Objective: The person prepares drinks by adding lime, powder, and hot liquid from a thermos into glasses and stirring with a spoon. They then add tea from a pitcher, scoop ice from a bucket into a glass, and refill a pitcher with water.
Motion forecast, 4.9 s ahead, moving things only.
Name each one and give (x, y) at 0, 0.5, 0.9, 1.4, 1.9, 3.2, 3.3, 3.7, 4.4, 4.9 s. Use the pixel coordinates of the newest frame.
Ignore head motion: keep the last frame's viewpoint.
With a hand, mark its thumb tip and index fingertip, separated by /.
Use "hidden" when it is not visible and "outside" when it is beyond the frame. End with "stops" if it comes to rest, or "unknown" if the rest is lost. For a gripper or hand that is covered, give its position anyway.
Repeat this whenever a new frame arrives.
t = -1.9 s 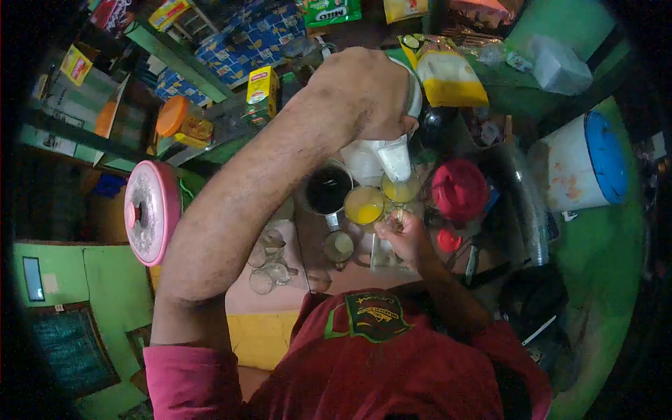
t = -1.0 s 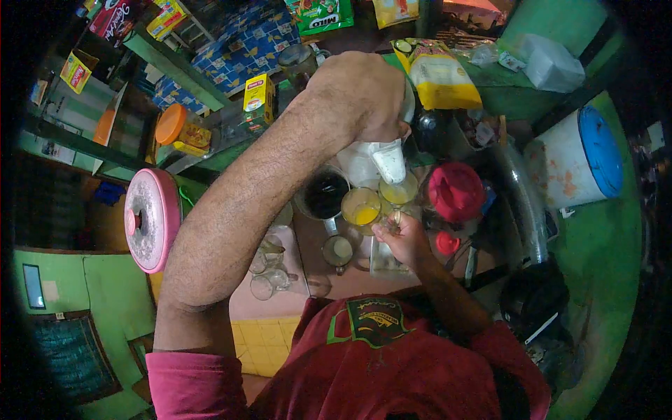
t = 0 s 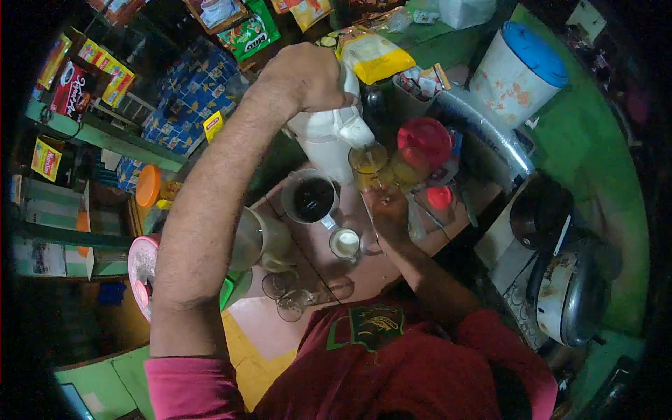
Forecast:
glass mug with yellow drink: (370, 166) (360, 161) (374, 166) (368, 166) (368, 166) (270, 354) (266, 350) (260, 342) stops
glass mug with yellow drink: (407, 168) (397, 166) (406, 172) (408, 164) (407, 165) (272, 342) (270, 332) (270, 320) stops
left hand: (353, 99)/(315, 86) (352, 94)/(326, 83) (356, 99)/(318, 82) (351, 101)/(312, 86) (350, 103)/(317, 92) (287, 375)/(277, 356) (284, 370)/(276, 353) (279, 353)/(268, 340) (303, 349)/(301, 345) (333, 365)/(336, 362)
right hand: (368, 189)/(372, 188) (362, 189)/(369, 192) (367, 187)/(371, 189) (367, 191)/(371, 191) (372, 193)/(374, 191) (281, 362)/(288, 360) (281, 354)/(287, 349) (279, 344)/(281, 329) (387, 100)/(381, 96) (373, 111)/(371, 104)

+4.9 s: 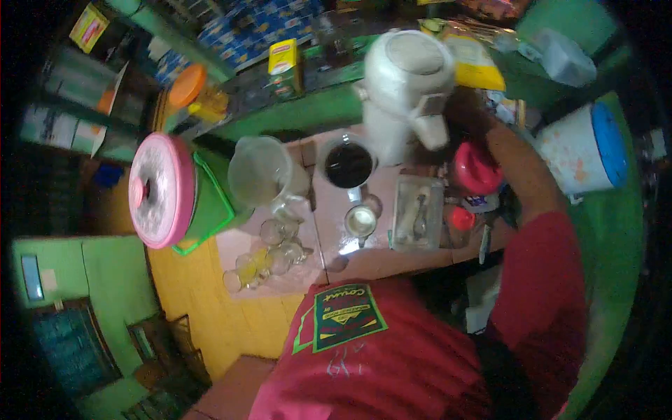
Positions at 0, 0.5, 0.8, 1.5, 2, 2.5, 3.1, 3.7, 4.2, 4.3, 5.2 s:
metal spoon: hidden hidden (493, 175) (242, 313) (249, 313) (221, 289) hidden hidden hidden hidden (244, 269)
metal spoon: hidden hidden (508, 146) (259, 310) (244, 304) (227, 293) (235, 284) hidden hidden hidden (242, 284)
metal spoon: hidden hidden (504, 152) (242, 319) (229, 312) (211, 305) (219, 308) (370, 261) (476, 108) hidden hidden
left hand: (292, 328)/(296, 326) (289, 321)/(297, 322) (260, 315)/(274, 314) (244, 336)/(250, 324) (231, 331)/(231, 328) (218, 321)/(221, 322) (221, 319)/(227, 321) (268, 317)/(276, 315) (285, 314)/(290, 312) (272, 325)/(277, 323) (134, 257)/(135, 250)
right hand: (448, 112)/(448, 104) (484, 100)/(481, 91) (557, 186)/(559, 168) (244, 306)/(243, 296) (235, 280)/(236, 274) (217, 291)/(226, 284) (226, 300)/(231, 293) (408, 269)/(400, 265) (465, 114)/(479, 102) (452, 160)/(452, 159) (241, 272)/(246, 270)

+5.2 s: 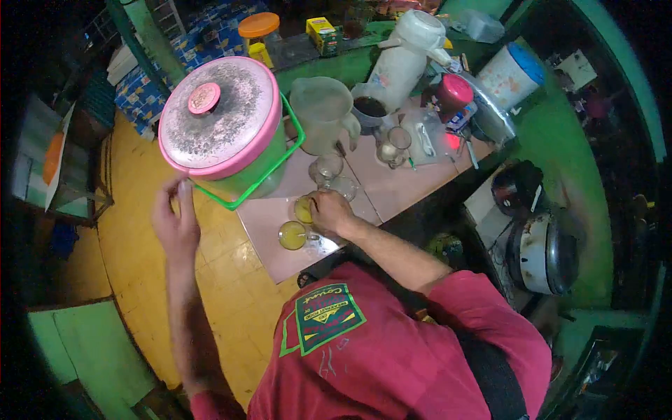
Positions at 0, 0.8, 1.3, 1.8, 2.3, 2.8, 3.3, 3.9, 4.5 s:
left hand: (184, 185)/(184, 177) (236, 104)/(223, 85) (232, 107)/(223, 87) (234, 106)/(229, 84) unknown

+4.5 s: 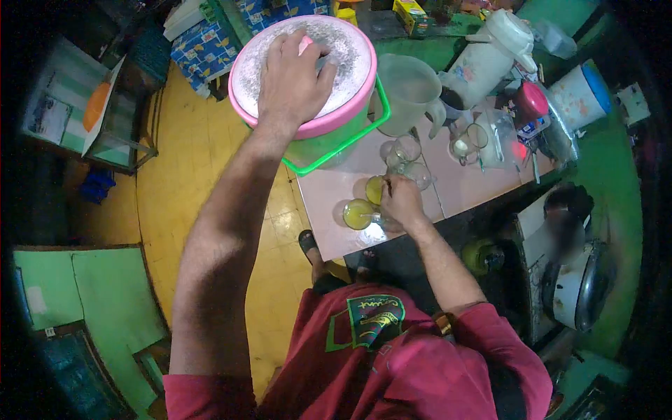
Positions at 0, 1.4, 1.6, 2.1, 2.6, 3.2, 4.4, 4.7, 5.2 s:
metal spoon: (385, 186) (386, 201) stops
right hand: (383, 188)/(385, 187) (366, 223)/(368, 221) (363, 220)/(366, 216) (361, 220)/(365, 213) (362, 216)/(365, 209) (363, 217)/(366, 209) (362, 221)/(367, 213) (359, 218)/(363, 210) (361, 220)/(364, 215)

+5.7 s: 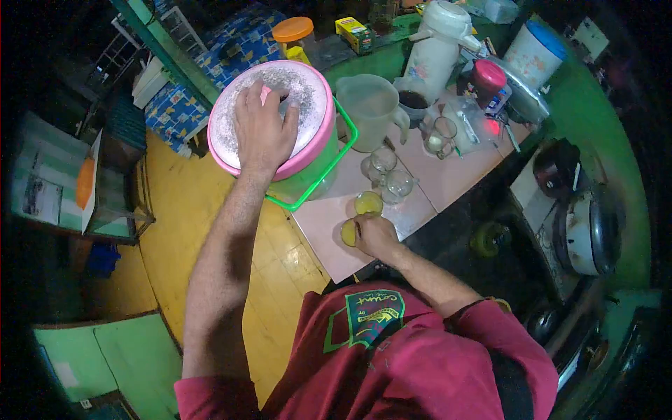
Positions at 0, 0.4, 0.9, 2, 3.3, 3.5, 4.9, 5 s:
glass mug with yellow drink: (351, 232) (351, 232) (357, 233) (489, 116) (457, 81) (456, 83) (453, 97) (455, 95)
glass mug with yellow drink: (369, 204) (369, 204) (371, 207) (505, 113) (465, 72) (463, 74) (461, 86) (461, 82)
metal spoon: (357, 229) (357, 233) (371, 233) (496, 112) (455, 75) (454, 77) (453, 90) (454, 87)
left hand: (292, 108)/(281, 91) (294, 111)/(287, 96) (289, 110)/(286, 97) (299, 98)/(294, 82) (477, 22)/(457, 13) (475, 21)/(456, 13) (467, 24)/(460, 20) (468, 21)/(462, 17)
right hand: (355, 232)/(358, 225) (358, 235)/(360, 231) (376, 242)/(383, 224) (498, 133)/(505, 137) (470, 89)/(472, 93) (471, 91)/(470, 96) (468, 106)/(468, 104) (470, 103)/(468, 104)

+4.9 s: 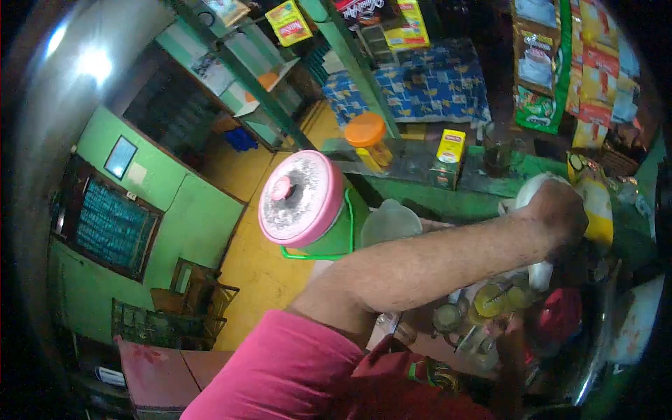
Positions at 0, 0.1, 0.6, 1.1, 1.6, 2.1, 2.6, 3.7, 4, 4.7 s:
glass mug with yellow drink: (489, 300) (490, 301) (495, 300) (488, 295) (496, 294) (494, 295) (491, 296) (499, 289) (512, 285) (518, 289)
glass mug with yellow drink: (519, 295) (522, 293) (527, 297) (520, 290) (530, 292) (526, 290) (523, 291) (530, 297) (536, 307) (538, 316)
metal spoon: (501, 293) (501, 292) (499, 290) (497, 287) (509, 279) (504, 281) (503, 283) (512, 280) (520, 281) (527, 287)
left hand: (558, 242)/(559, 229) (561, 240)/(561, 227) (571, 253)/(564, 232) (563, 252)/(562, 220) (559, 261)/(556, 228) (563, 250)/(554, 219) (571, 249)/(562, 226) (554, 254)/(548, 222) (553, 260)/(553, 223) (547, 257)/(547, 228)
right hand: (490, 323)/(496, 320) (491, 323)/(496, 321) (495, 322)/(498, 323) (488, 318)/(490, 316) (494, 320)/(496, 322) (495, 315)/(498, 322) (491, 317)/(492, 320) (491, 307)/(490, 309) (502, 295)/(505, 298) (501, 300)/(504, 301)

